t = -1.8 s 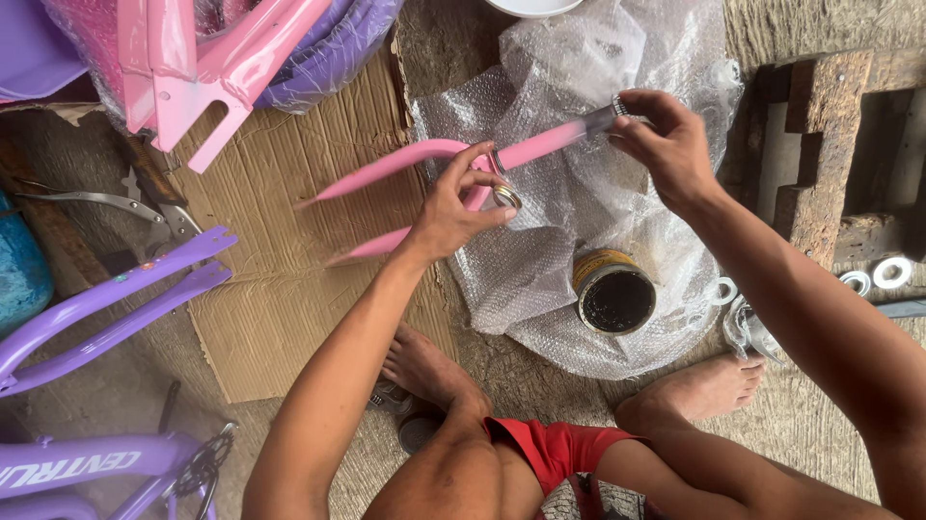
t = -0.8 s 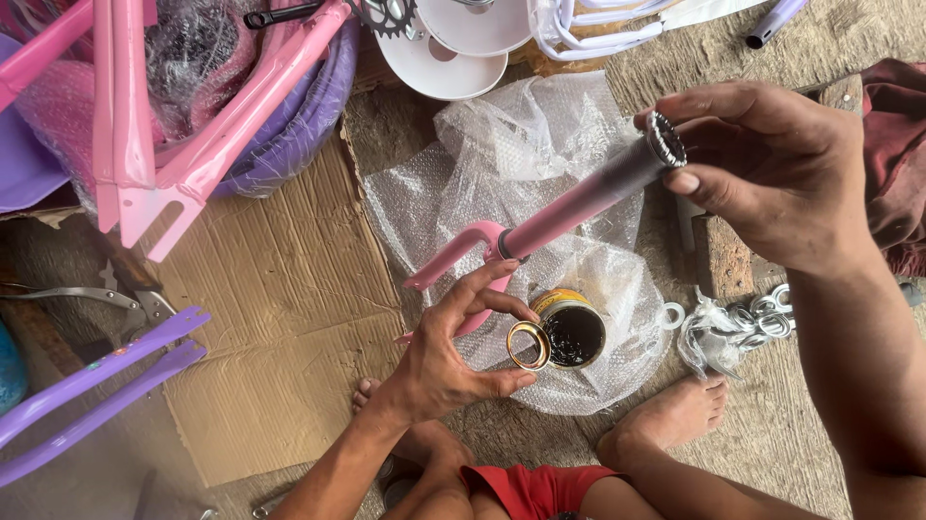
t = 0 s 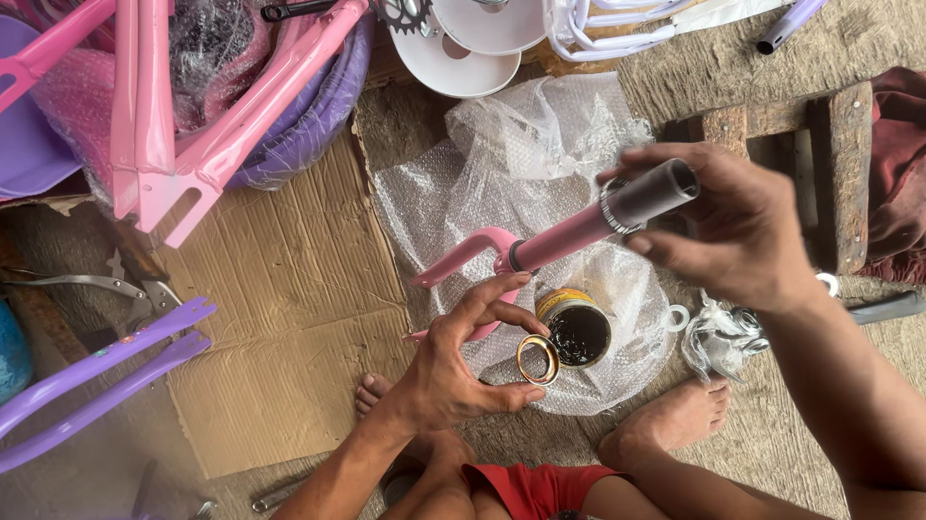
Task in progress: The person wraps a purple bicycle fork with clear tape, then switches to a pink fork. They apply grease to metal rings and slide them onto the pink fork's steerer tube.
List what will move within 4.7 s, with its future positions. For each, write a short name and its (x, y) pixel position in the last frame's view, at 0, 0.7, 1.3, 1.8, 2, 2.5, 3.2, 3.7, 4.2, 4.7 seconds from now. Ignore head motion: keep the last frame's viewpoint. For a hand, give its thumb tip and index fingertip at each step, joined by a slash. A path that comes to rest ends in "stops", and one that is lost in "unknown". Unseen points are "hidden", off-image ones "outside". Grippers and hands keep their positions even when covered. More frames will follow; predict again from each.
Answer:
pink bicycle fork: (518, 257) (538, 265) (543, 274) (553, 253) (580, 254) (598, 236) (585, 238) (588, 244) (577, 253) (574, 257)
ball bearing ring: (621, 211) (543, 259) (548, 268) (561, 239) (589, 246) (596, 236) (582, 238) (586, 244) (576, 252) (572, 255)
shiny metal headset cup: (537, 360) (565, 386) (576, 401) (590, 389) (600, 391) (509, 343) (475, 294) (489, 299) (476, 301) (479, 301)
left hand: (540, 402)/(526, 276) (565, 442)/(554, 282) (571, 450)/(579, 314) (589, 441)/(592, 304) (593, 439)/(604, 301) (520, 394)/(482, 317) (485, 345)/(453, 258) (490, 351)/(451, 273) (473, 355)/(457, 255) (480, 357)/(460, 257)
right hand: (640, 244)/(640, 163) (571, 309)/(551, 222) (574, 293)/(553, 255) (561, 289)/(528, 197) (535, 245)/(512, 188) (577, 242)/(552, 190) (573, 243)/(558, 194) (573, 250)/(559, 197) (562, 251)/(551, 202) (560, 253)/(549, 205)

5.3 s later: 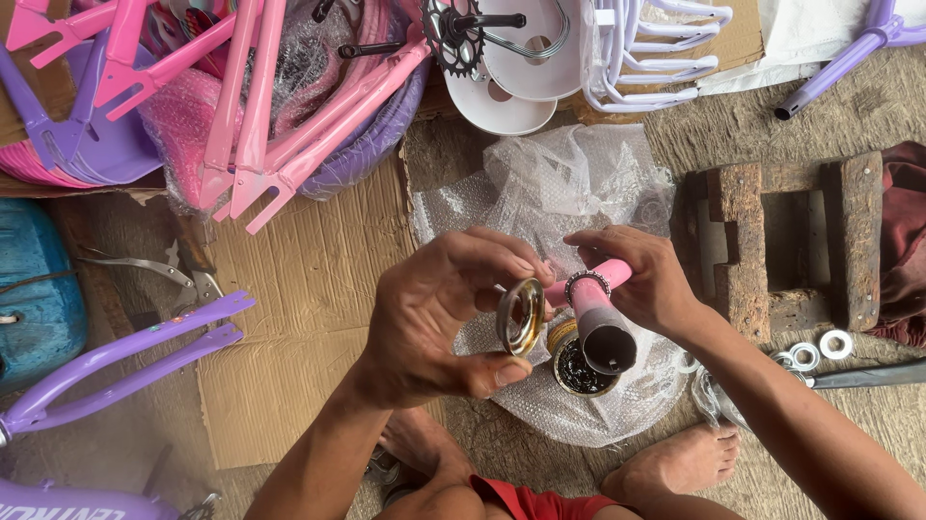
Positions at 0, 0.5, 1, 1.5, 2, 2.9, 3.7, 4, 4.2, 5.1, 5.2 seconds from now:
pink bicycle fork: (587, 290) (584, 284) (584, 287) (583, 290) (579, 304) (582, 293) (562, 294) (547, 307) (548, 289) (575, 277) (575, 279)
shiny metal headset cup: (521, 318) (568, 346) (583, 349) (575, 321) (578, 299) (584, 282) (575, 280) (552, 300) (552, 285) (575, 274) (578, 275)
left hand: (522, 372)/(519, 278) (580, 414)/(571, 300) (609, 401)/(589, 299) (591, 382)/(580, 285) (590, 345)/(578, 278) (588, 331)/(583, 263) (611, 316)/(591, 208) (589, 323)/(594, 201) (532, 287)/(527, 170) (499, 221)/(492, 149) (541, 272)/(526, 182)
right hand: (576, 284)/(569, 238) (574, 280)/(567, 236) (571, 285)/(564, 239) (568, 287)/(564, 239) (565, 288)/(563, 240) (568, 287)/(567, 235) (569, 274)/(572, 246) (562, 284)/(559, 257) (560, 270)/(554, 239) (573, 267)/(572, 232) (577, 268)/(576, 232)

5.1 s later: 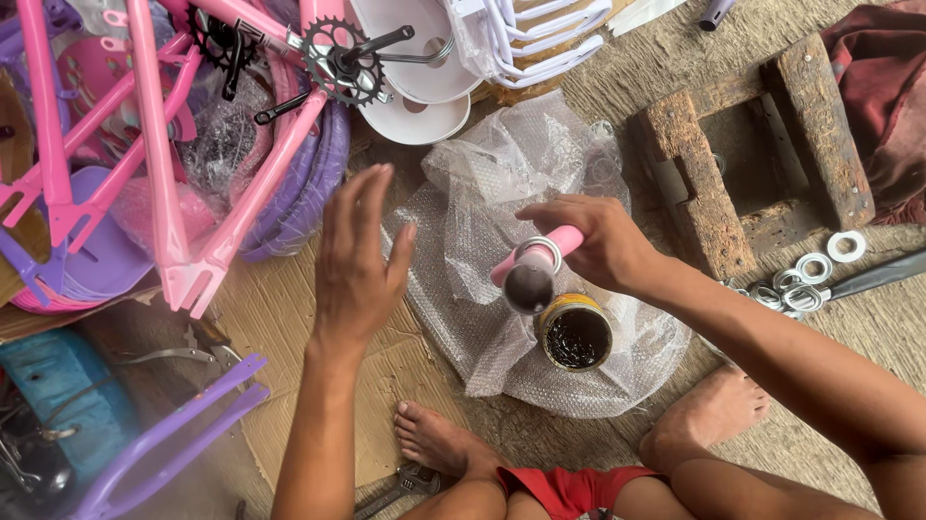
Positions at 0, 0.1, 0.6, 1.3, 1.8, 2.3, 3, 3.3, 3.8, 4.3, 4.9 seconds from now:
pink bicycle fork: (537, 257) (539, 258) (555, 254) (567, 260) (583, 274) (569, 260) (574, 253) (588, 259) (615, 253) (629, 258) (637, 282)
shiny metal headset cup: (537, 254) (540, 254) (555, 252) (567, 259) (586, 262) (567, 258) (568, 250) (583, 252) (607, 256) (629, 259) (638, 283)
light pink bicycle frame: (243, 123) (243, 123) (243, 123) (243, 123) (243, 123) (243, 123) (243, 123) (243, 123) (243, 123) (215, 89) (259, 46)
left hand: (435, 230)/(402, 166) (482, 269)/(438, 189) (420, 211)/(388, 154) (466, 230)/(425, 159) (619, 286)/(615, 235) (552, 317)/(515, 183) (598, 298)/(553, 168) (642, 271)/(635, 218) (639, 268)/(648, 231) (351, 101)/(234, 24) (220, 64)/(172, 40)
right hand: (533, 248)/(521, 214) (539, 247)/(526, 213) (543, 261)/(533, 209) (564, 268)/(553, 220) (580, 274)/(571, 244) (559, 267)/(548, 209) (566, 262)/(558, 211) (568, 272)/(562, 238) (599, 258)/(578, 228) (609, 264)/(584, 201) (602, 275)/(585, 221)

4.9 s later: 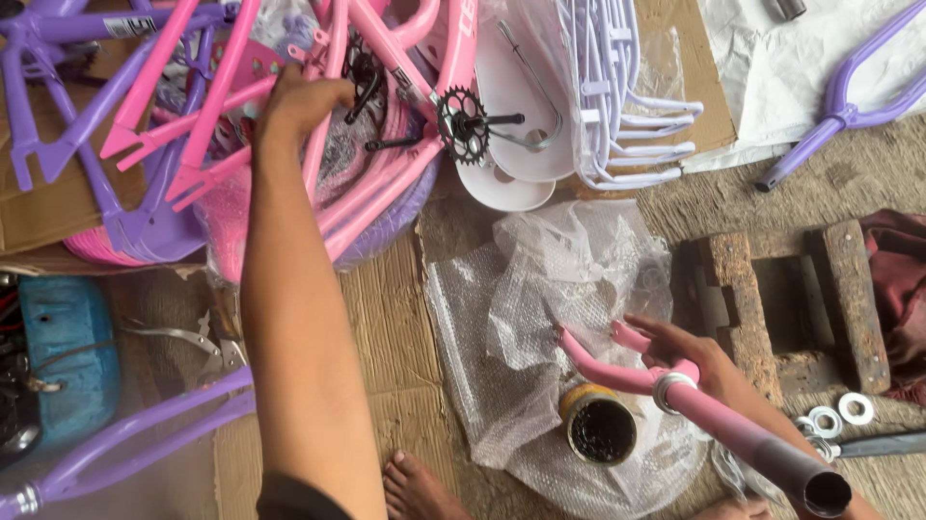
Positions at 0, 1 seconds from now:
pink bicycle fork: (671, 390) (718, 282)
shiny metal headset cup: (673, 391) (722, 276)
light pink bicycle frame: (402, 94) (383, 206)
left hand: (353, 96)/(313, 65) (330, 324)/(242, 236)
right hand: (642, 374)/(628, 321) (688, 301)/(676, 306)

